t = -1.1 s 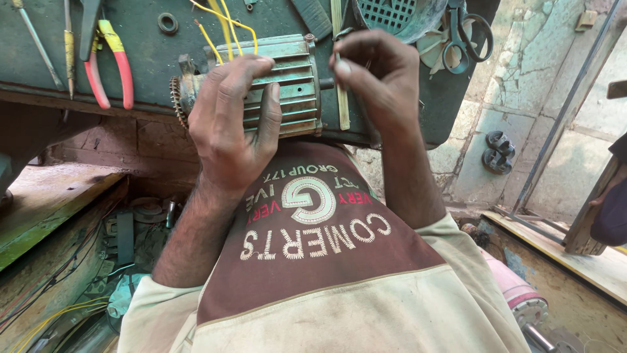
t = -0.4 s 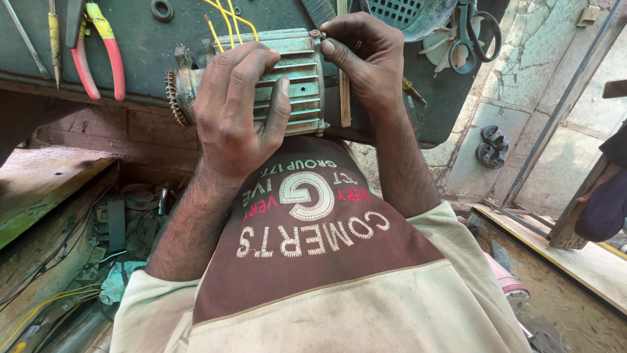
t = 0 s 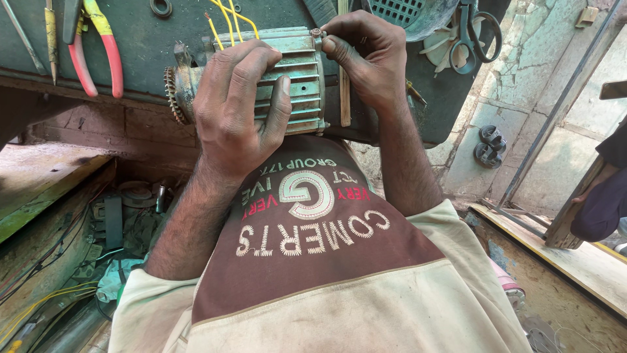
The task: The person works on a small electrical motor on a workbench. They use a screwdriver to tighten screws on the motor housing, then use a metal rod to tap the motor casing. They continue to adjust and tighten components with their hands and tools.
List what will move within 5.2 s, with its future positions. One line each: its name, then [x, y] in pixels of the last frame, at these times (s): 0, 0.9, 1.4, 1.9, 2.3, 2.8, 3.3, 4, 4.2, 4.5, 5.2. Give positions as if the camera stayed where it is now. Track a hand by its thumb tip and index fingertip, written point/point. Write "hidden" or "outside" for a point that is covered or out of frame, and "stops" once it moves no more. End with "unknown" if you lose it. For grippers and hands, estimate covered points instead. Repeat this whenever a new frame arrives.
left hand: [285, 78]/[273, 55] [285, 75]/[275, 54] [284, 77]/[274, 52] [282, 75]/[272, 55] [278, 77]/[270, 57] [172, 17]/[174, 5] [244, 7]/outside outside outside outside [114, 8]/outside
right hand: [320, 43]/[323, 27] [348, 33]/[324, 40] [333, 30]/[325, 39] [325, 28]/[317, 33] [325, 16]/[323, 49] [336, 25]/[325, 52] [336, 30]/[325, 51] [323, 24]/[315, 29] [316, 13]/[306, 29] [312, 7]/[304, 24] [304, 7]/[294, 19]

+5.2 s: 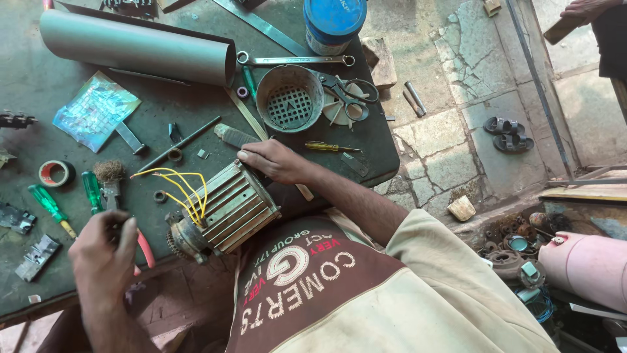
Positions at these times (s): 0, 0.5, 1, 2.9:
finned electric motor with yellow wires: [225, 212] [226, 207] [221, 207] [238, 221]
small metal nut: hidden hidden [284, 199] [318, 225]
left hand: [133, 219]/[125, 216] [223, 221]/[217, 214] [280, 203]/[279, 194] [261, 219]/[241, 197]
right hand: [233, 152]/[237, 160] [242, 157]/[250, 156] [290, 202]/[286, 190] [322, 227]/[319, 217]

